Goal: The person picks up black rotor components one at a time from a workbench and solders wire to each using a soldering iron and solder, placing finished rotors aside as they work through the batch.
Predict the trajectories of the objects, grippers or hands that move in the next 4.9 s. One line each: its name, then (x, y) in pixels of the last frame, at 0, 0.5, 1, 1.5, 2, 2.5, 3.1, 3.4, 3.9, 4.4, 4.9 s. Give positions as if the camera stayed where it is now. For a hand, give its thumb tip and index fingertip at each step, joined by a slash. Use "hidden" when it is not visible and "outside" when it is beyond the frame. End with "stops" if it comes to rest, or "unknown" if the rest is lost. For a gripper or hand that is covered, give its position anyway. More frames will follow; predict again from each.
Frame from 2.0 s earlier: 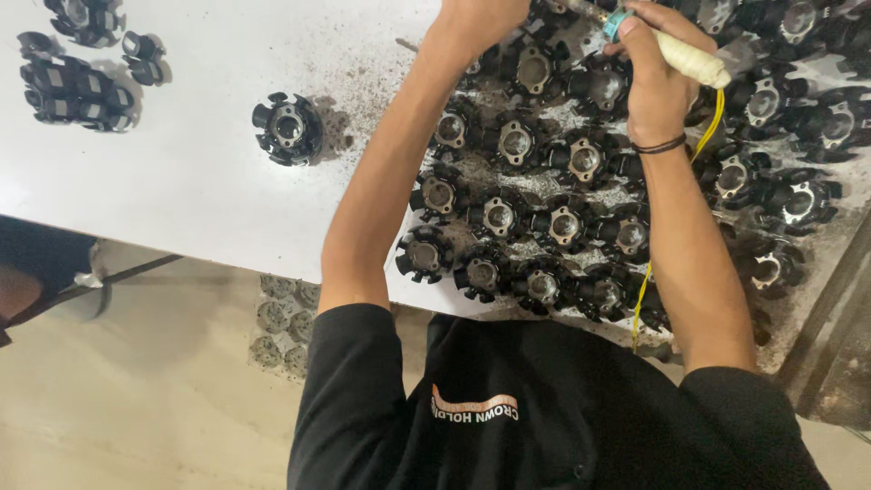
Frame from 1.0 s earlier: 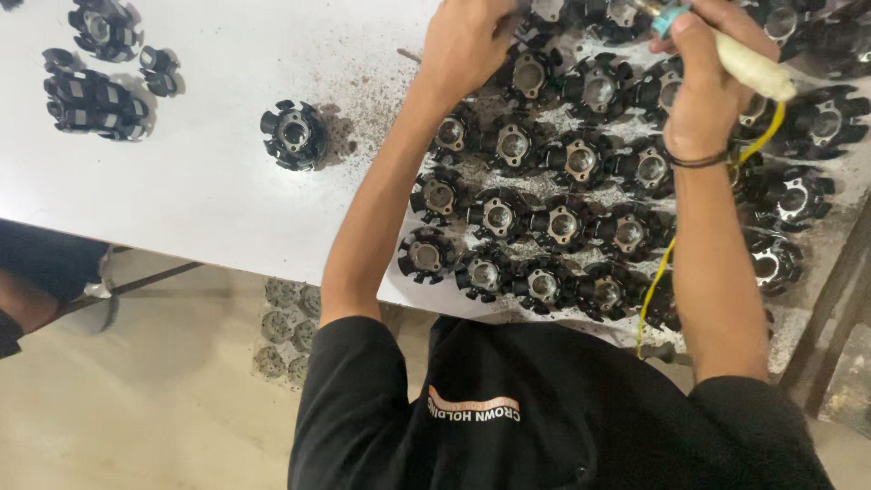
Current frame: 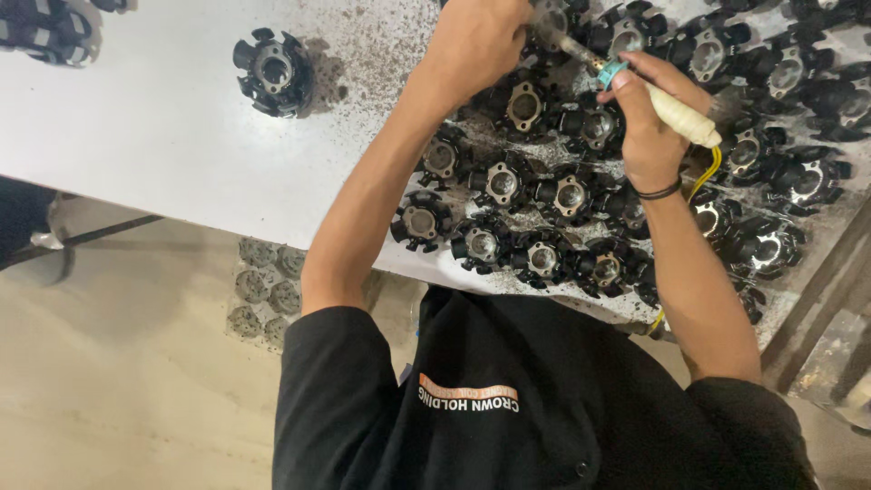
cream-handled soldering iron: (622, 80) (626, 84) (674, 66) (605, 165) (600, 167) (603, 170) (659, 162) (587, 240) (582, 241) (579, 244) (573, 247)
thin solder wire: hidden hidden hidden (509, 100) (510, 111) (511, 114) (497, 154) (490, 175) (499, 182) (495, 184) (500, 175)
right hand: (622, 80)/(623, 60) (627, 84)/(632, 62) (679, 68)/(683, 44) (601, 164)/(600, 146) (598, 167)/(597, 147) (603, 171)/(606, 151) (663, 175)/(671, 152) (587, 243)/(588, 222) (581, 241)/(577, 222) (581, 241)/(582, 221) (568, 248)/(574, 226)

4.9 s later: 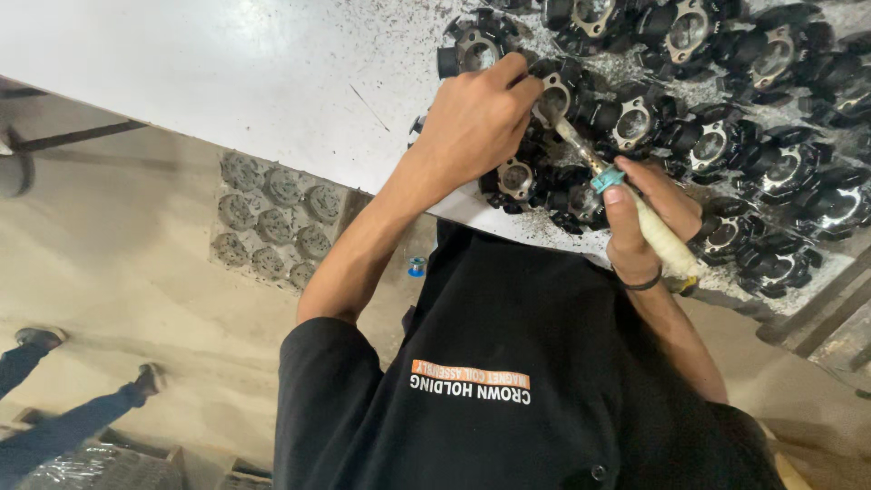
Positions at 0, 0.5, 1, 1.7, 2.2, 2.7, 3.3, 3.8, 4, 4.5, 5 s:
cream-handled soldering iron: (616, 186) (598, 253) (594, 246) (590, 251) (574, 264) (793, 328) outside outside outside outside hidden
blue-handled soldering iron: hidden hidden hidden hidden hidden hidden outside outside (848, 401) (788, 250) (722, 303)
thin solder wire: (543, 90) (501, 181) (503, 189) (500, 185) (501, 179) (647, 389) (643, 327) (651, 328) (646, 302) (701, 249) (577, 249)
left hand: (525, 105)/(531, 93) (475, 196)/(495, 177) (487, 204)/(496, 188) (485, 201)/(493, 184) (491, 193)/(498, 179) (633, 367)/(655, 376) (637, 330)/(643, 329) (656, 322)/(653, 330) (653, 300)/(653, 307) (699, 246)/(711, 250) (555, 243)/(604, 248)
right hand: (615, 187)/(624, 161) (598, 254)/(604, 231) (595, 247)/(596, 224) (591, 252)/(597, 226) (573, 267)/(581, 241) (804, 333)/(816, 315) (808, 338)/(802, 313) (856, 348)/(870, 360) (796, 391)/(802, 409) (640, 302)/(687, 318) (734, 325)/(699, 273)

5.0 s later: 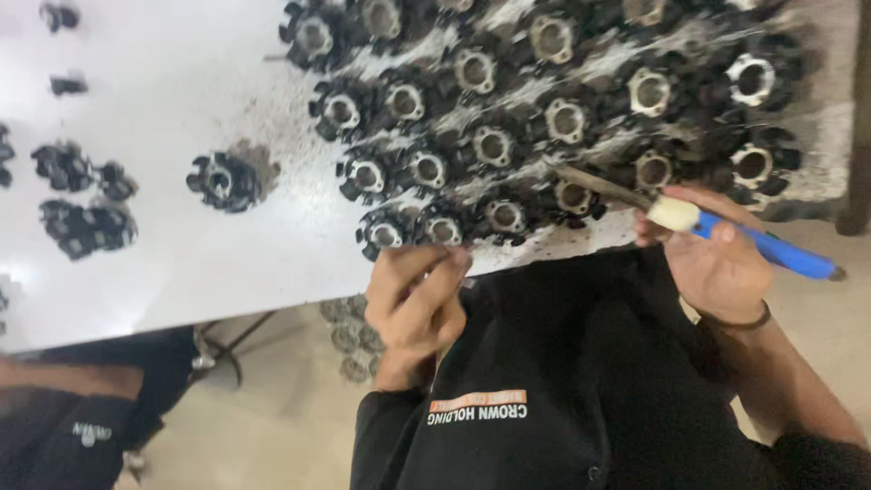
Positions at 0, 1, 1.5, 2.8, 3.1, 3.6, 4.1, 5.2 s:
blue-handled soldering iron: (683, 218) (616, 252) (624, 247) (700, 198) (610, 178) (612, 178) (599, 164) (637, 77)
thin solder wire: (467, 255) (497, 236) (498, 232) (470, 231) (476, 143) (492, 151) (489, 148) (462, 123)
left hand: (459, 257)/(473, 245) (493, 251)/(492, 233) (492, 251)/(494, 232) (457, 254)/(462, 228) (456, 160)/(467, 128) (483, 170)/(483, 148) (480, 173)/(483, 154) (439, 160)/(453, 139)
right hand: (724, 230)/(670, 198) (615, 258)/(609, 245) (630, 248)/(624, 235) (703, 190)/(699, 171) (626, 175)/(629, 157) (629, 172)/(624, 162) (609, 152)/(602, 147) (645, 65)/(627, 60)

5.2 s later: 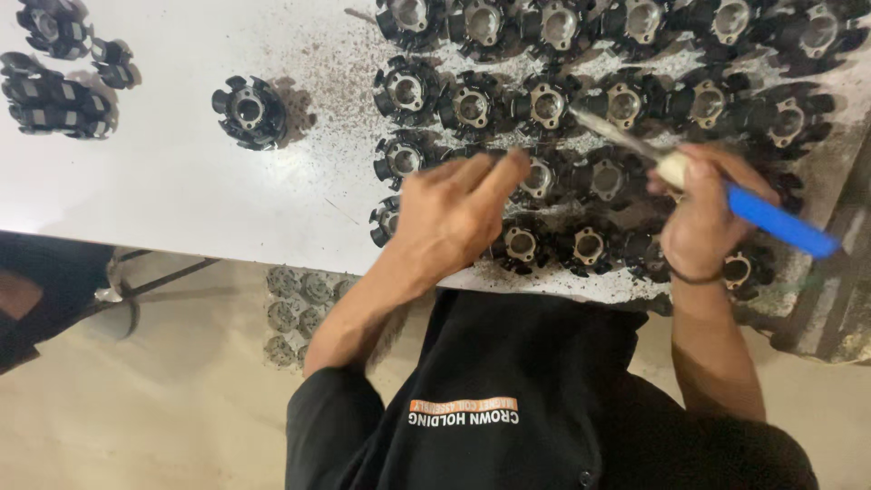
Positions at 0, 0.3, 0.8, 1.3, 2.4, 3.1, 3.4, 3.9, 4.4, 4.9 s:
blue-handled soldering iron: (685, 174) (636, 152) (637, 156) (638, 155) (650, 68) (644, 60) (646, 59) (640, 61) outside outside
thin solder wire: (527, 157) (530, 98) (536, 103) (534, 103) (540, 22) (540, 12) (540, 11) (539, 9) outside outside
left hand: (490, 182)/(514, 168) (503, 105)/(534, 79) (518, 114)/(531, 107) (511, 122)/(529, 108) (514, 34)/(529, 24) (529, 18)/(538, 15) (522, 28)/(531, 24) (527, 20)/(530, 17) unknown
right hand: (691, 166)/(675, 156) (639, 144)/(631, 131) (643, 145)/(631, 137) (649, 142)/(638, 133) (662, 55)/(651, 45) (658, 43)/(643, 38) (658, 42)/(643, 37) (655, 44)/(643, 35) outside outside

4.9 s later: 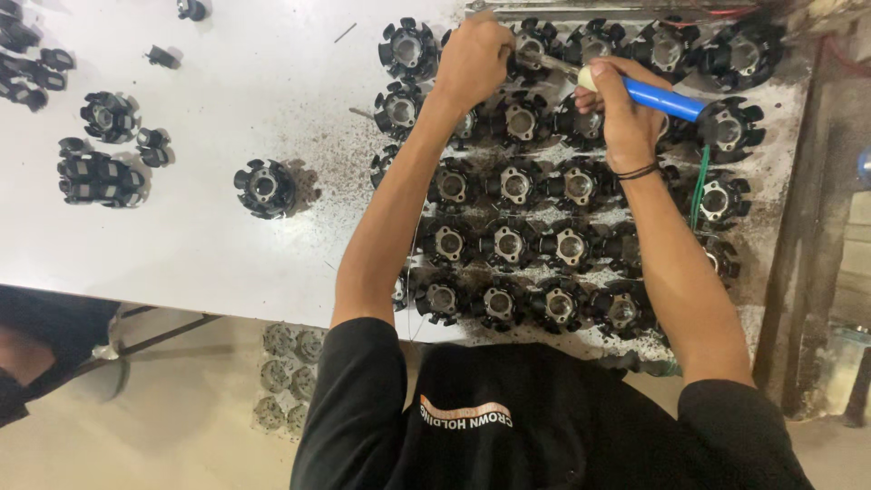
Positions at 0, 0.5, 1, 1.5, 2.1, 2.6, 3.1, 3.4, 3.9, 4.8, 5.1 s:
blue-handled soldering iron: (597, 80) (597, 79) (593, 78) (659, 86) (655, 93) (655, 91) (696, 79) (657, 152) (652, 152) (647, 152) (721, 171)
thin solder wire: (513, 48) (515, 46) (513, 44) (538, 45) (567, 47) (569, 44) (570, 30) (566, 103) (563, 110) (559, 107) (541, 106)
right hand: (601, 69)/(592, 65) (603, 65)/(594, 62) (602, 64)/(594, 59) (671, 77)/(661, 70) (664, 84)/(655, 77) (667, 82)/(657, 76) (701, 75)/(689, 66) (665, 146)/(657, 135) (661, 142)/(649, 135) (655, 145)/(645, 135) (715, 164)/(701, 154)

